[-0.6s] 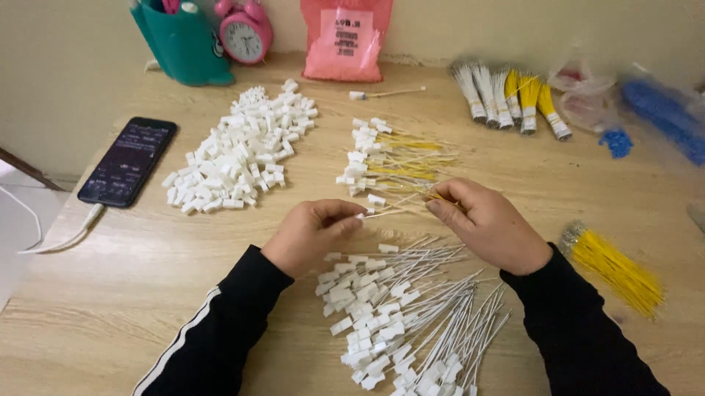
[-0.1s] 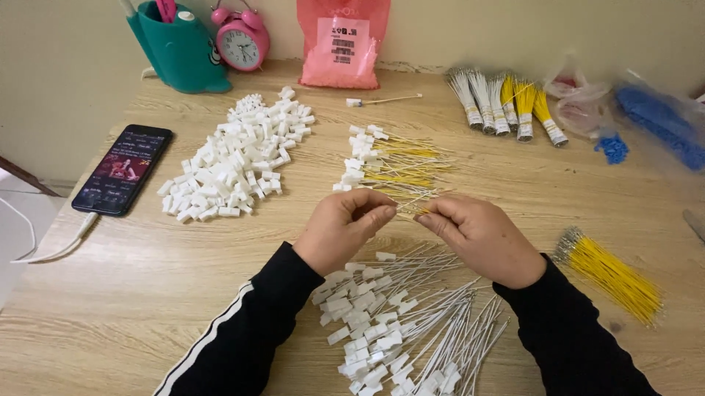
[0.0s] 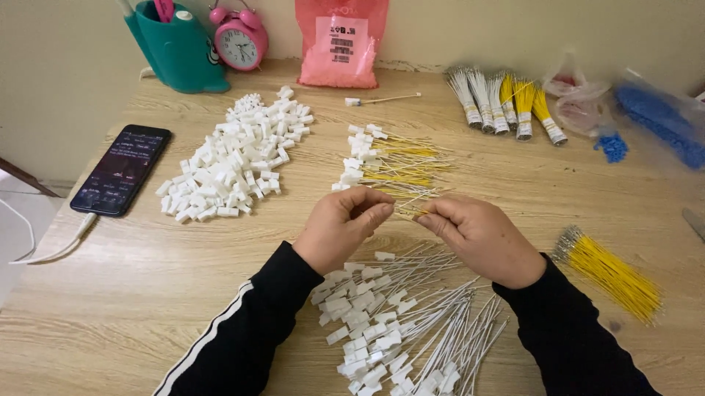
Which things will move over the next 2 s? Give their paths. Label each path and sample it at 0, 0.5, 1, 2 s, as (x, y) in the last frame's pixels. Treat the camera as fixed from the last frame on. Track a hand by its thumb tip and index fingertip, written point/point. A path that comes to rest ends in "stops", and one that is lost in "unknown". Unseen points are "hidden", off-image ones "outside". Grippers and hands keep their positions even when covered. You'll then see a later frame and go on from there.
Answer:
thin yellow wire: (420, 213) (427, 208) (435, 209) (426, 211)
right hand: (423, 216)/(415, 223) (418, 211)/(412, 212) (422, 215)/(419, 210) (411, 215)/(409, 211)

